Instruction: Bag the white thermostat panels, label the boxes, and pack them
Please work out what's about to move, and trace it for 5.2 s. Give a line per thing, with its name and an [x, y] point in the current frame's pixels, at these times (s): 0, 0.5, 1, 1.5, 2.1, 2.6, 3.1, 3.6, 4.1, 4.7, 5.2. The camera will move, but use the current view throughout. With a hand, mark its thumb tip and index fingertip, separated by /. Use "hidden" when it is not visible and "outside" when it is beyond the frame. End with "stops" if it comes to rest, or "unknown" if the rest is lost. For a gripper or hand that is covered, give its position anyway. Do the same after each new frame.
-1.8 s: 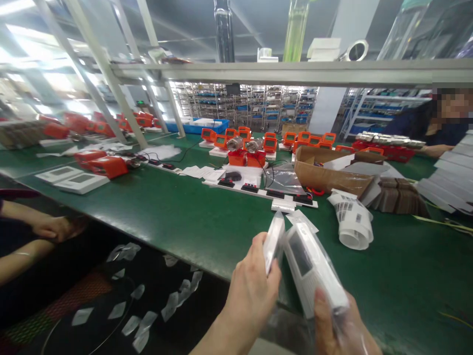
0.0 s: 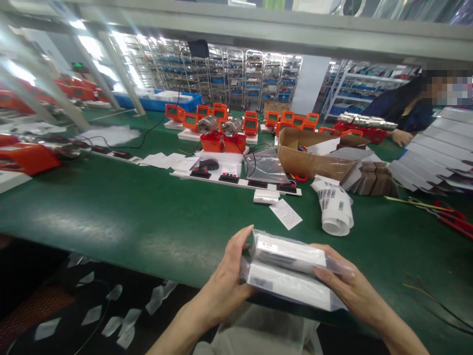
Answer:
bagged white thermostat panel: [288, 287] [290, 270] [298, 266] [295, 258] stops
bagged white thermostat panel: [290, 253] [289, 248] [297, 243] [296, 239] stops
short curled strip of barcode labels: [266, 196] [266, 196] [266, 196] [266, 196] [266, 196] [266, 196] [267, 196] [269, 198] [272, 198] stops
left hand: [255, 278]/[251, 231] [266, 270]/[266, 239] [269, 275]/[261, 225] [244, 259]/[239, 210] [268, 184]/[269, 181] [254, 191]/[253, 191] [260, 193]/[256, 200] [262, 179]/[258, 185] [269, 182]/[264, 187] [275, 194]/[273, 188] [274, 190]/[273, 185]
right hand: [315, 266]/[303, 251] [317, 290]/[303, 248] [316, 280]/[311, 246] [344, 291]/[339, 247] [364, 223]/[359, 217] [297, 201]/[291, 200] [277, 202]/[278, 204] [283, 200]/[279, 189] [282, 199]/[281, 199] [287, 194]/[285, 195] [287, 202]/[285, 200]

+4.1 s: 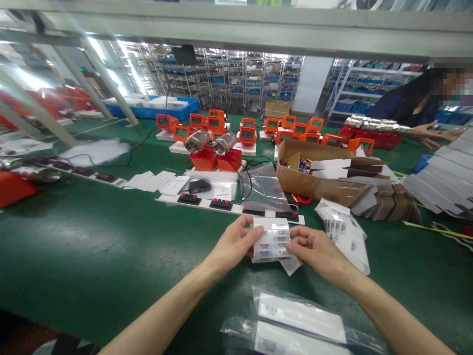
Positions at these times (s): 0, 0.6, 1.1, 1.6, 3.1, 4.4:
short curled strip of barcode labels: [271, 240] [277, 244] [274, 242] [272, 240] [265, 234] [260, 240]
small barcode sticker: hidden hidden hidden hidden [279, 231] [297, 226]
left hand: [266, 227]/[260, 227] [274, 245]/[272, 227] [272, 241]/[272, 224] [277, 247]/[278, 232] [280, 243]/[282, 236] [266, 239]/[266, 236]
right hand: [283, 246]/[282, 241] [289, 240]/[287, 236] [289, 253]/[286, 244] [287, 254]/[284, 248] [287, 234]/[283, 239] [305, 223]/[303, 230]

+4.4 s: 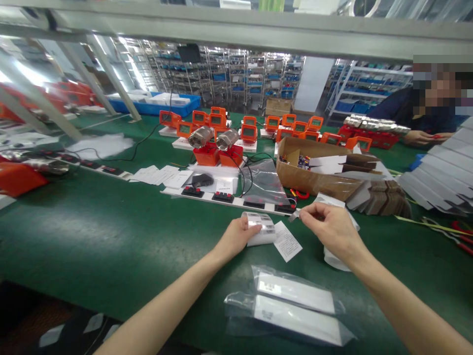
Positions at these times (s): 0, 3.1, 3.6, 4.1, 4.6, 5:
short curled strip of barcode labels: [259, 229] [258, 243] stops
small barcode sticker: [294, 215] outside [380, 165] [383, 219] [376, 202] [371, 211]
white cardboard product box: hidden [355, 123] [280, 170] [242, 159] [272, 179] [292, 201]
left hand: [265, 227]/[265, 225] [261, 208]/[260, 198] [244, 171]/[243, 162] [237, 184]/[219, 157] [259, 208]/[245, 180] [263, 217]/[257, 196]
right hand: [301, 212]/[299, 218] [427, 149]/[462, 115] [382, 212]/[371, 172] [423, 214]/[398, 195] [403, 218]/[384, 215] [390, 217]/[381, 219]

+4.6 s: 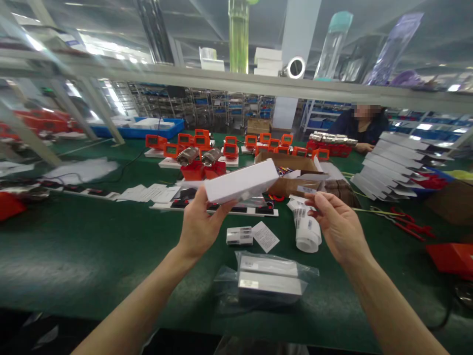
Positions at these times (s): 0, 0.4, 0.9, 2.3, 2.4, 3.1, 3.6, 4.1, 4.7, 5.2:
small barcode sticker: [305, 190] [305, 197] [299, 202] [262, 213] [258, 213] [257, 212] [261, 212] [269, 218] [242, 212] [240, 215]
white cardboard product box: [242, 182] [256, 196] [256, 204] [254, 210] [254, 209] [253, 210] [253, 210] [260, 213] [240, 212] [236, 213]
left hand: [234, 202]/[224, 185] [238, 210]/[232, 195] [236, 216]/[234, 202] [231, 223]/[236, 208] [232, 223]/[236, 207] [231, 224]/[237, 208] [229, 223]/[234, 209] [233, 226]/[238, 211] [216, 227]/[213, 210] [213, 227]/[212, 210]
right hand: [316, 197]/[312, 198] [313, 198]/[312, 202] [308, 200]/[308, 203] [272, 210]/[272, 218] [268, 210]/[267, 218] [267, 209]/[266, 215] [271, 212]/[279, 213] [267, 237]/[289, 193] [279, 270]/[270, 257] [284, 268]/[277, 261]

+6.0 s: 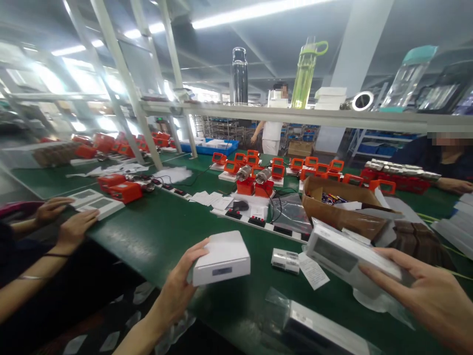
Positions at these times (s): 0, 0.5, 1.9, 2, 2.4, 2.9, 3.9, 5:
bagged white thermostat panel: [336, 279] [358, 259] [276, 298] [271, 298] [270, 304] [278, 282] [218, 255] hidden
white cardboard product box: [222, 257] [212, 263] [229, 275] [231, 278] [242, 281] [260, 288] [223, 265] [225, 267]
left hand: [205, 268]/[209, 253] [201, 253]/[193, 236] [230, 287]/[219, 276] [230, 288]/[222, 280] [237, 291]/[234, 279] [252, 309]/[248, 255] [208, 265]/[213, 250] [215, 252]/[212, 229]

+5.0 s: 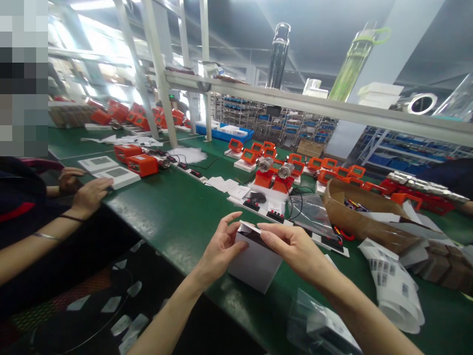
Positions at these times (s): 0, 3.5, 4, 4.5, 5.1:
white cardboard product box: [256, 259] outside stops
left hand: [250, 242]/[242, 217] [312, 238]/[313, 227] [323, 229]/[320, 224] [358, 241]/[358, 246] [364, 242]/[364, 242]

